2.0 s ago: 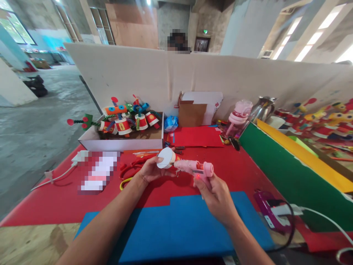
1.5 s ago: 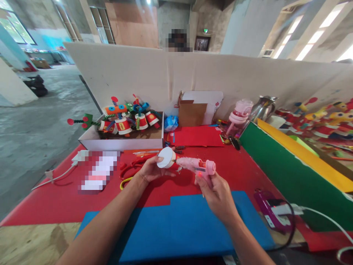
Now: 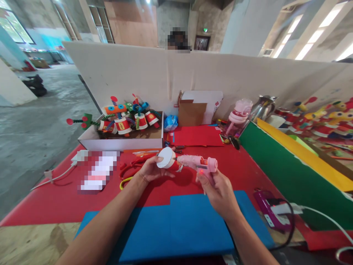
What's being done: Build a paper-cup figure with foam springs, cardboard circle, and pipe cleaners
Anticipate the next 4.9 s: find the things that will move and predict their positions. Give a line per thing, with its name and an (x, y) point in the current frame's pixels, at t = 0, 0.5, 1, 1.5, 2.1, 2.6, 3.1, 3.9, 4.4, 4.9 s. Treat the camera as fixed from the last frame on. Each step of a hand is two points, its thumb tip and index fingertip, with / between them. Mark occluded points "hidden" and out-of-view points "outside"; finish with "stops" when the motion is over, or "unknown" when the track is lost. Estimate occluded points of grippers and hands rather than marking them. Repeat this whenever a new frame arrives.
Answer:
red and white paper cup: (169, 159) (170, 162) (169, 158) (171, 152) (175, 153) (180, 157) (183, 154) (175, 158) (170, 154) (177, 161)
pink hot glue gun: (200, 164) (202, 160) (219, 155) (223, 162) stops
left hand: (162, 160)/(175, 149) (162, 161)/(176, 149) (161, 159)/(172, 145) (173, 161)/(163, 135) (171, 159)/(185, 155) (173, 163)/(189, 164) (170, 154)/(166, 139) (173, 159)/(167, 141) (166, 152)/(166, 142) (175, 158)/(169, 146)
right hand: (199, 172)/(197, 176) (201, 167)/(200, 173) (216, 156)/(219, 164) (192, 141)/(188, 148) (188, 148)/(176, 153) (186, 150)/(176, 153) (187, 150)/(191, 144) (173, 161)/(188, 142) (196, 146)/(192, 145) (171, 171)/(175, 145)

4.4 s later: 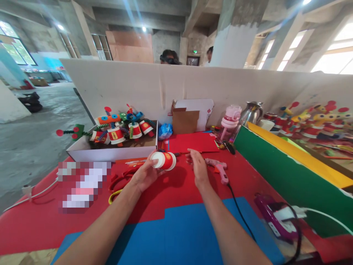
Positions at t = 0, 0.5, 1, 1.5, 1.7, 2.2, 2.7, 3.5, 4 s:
red and white paper cup: (163, 161) (171, 167) (176, 165) (180, 166) (180, 166) (179, 167) (179, 167) (180, 172) (180, 172)
left hand: (159, 159)/(159, 148) (169, 164)/(163, 153) (164, 156)/(169, 159) (154, 154)/(155, 151) (155, 155)/(156, 152) (156, 157)/(157, 154) (160, 167)/(164, 156) (152, 166)/(158, 163) (161, 176)/(170, 177)
right hand: (190, 151)/(186, 150) (165, 179)/(168, 151) (174, 170)/(178, 146) (178, 171)/(180, 151) (175, 169)/(180, 148) (174, 169)/(176, 155) (172, 166)/(177, 149) (192, 151)/(191, 155) (190, 151)/(187, 162)

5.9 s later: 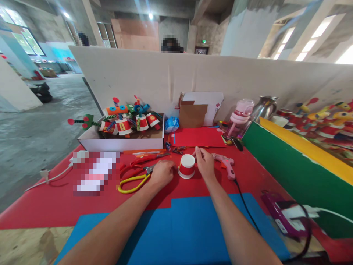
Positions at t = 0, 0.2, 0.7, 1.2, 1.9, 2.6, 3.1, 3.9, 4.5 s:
right hand: (196, 147)/(194, 156) (196, 147)/(194, 157) (196, 147)/(194, 156) (196, 147)/(193, 157) (185, 166)/(185, 150) (184, 174)/(185, 162) (182, 174)/(183, 161) (185, 173)/(186, 162) (180, 167)/(185, 156)

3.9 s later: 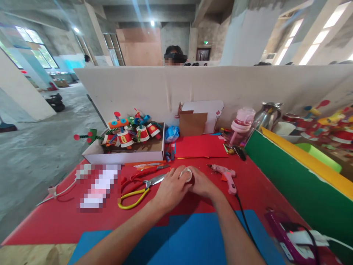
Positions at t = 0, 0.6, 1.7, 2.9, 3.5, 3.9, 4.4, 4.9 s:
red and white paper cup: (186, 177) (183, 173) stops
pink hot glue gun: (226, 174) (226, 174) (226, 174) (225, 174) (224, 163) (203, 174) (195, 177) (203, 173)
dark coiled spring with blue foam end: (168, 157) hidden (163, 177) (169, 181) (169, 175) (170, 175) (171, 177) (169, 174)
left hand: (186, 182)/(190, 174) (175, 157)/(175, 160) (164, 182)/(164, 180) (170, 185)/(169, 181) (173, 178)/(171, 174) (173, 180)/(171, 175) (173, 180)/(172, 176) (171, 178)/(170, 173)
right hand: (183, 187)/(184, 176) (179, 181)/(183, 168) (196, 160)/(192, 162) (227, 176)/(228, 177) (221, 174)/(227, 171) (203, 179)/(206, 187) (196, 183)/(198, 190) (203, 178)/(206, 185)

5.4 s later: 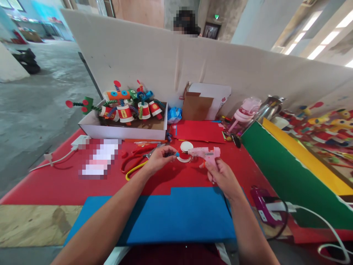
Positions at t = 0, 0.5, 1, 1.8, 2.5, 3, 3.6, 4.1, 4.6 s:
pink hot glue gun: (207, 155) (203, 156) (203, 156) (203, 156) (204, 155) (221, 154) (225, 148) (231, 161) (231, 161)
dark coiled spring with blue foam end: (175, 155) (175, 155) (175, 155) (175, 155) (175, 155) (174, 151) (169, 147) stops
left hand: (179, 158)/(177, 154) (179, 158)/(177, 155) (179, 158)/(178, 156) (179, 158)/(178, 155) (179, 157)/(177, 154) (175, 154)/(174, 150) (170, 149)/(169, 146) (168, 146)/(167, 142) (171, 148)/(169, 144)
right hand: (206, 161)/(206, 168) (203, 161)/(203, 169) (203, 161)/(204, 169) (202, 161)/(203, 168) (203, 160)/(203, 168) (217, 161)/(215, 166) (215, 146)/(219, 147) (186, 158)/(182, 141) (183, 157)/(186, 148)

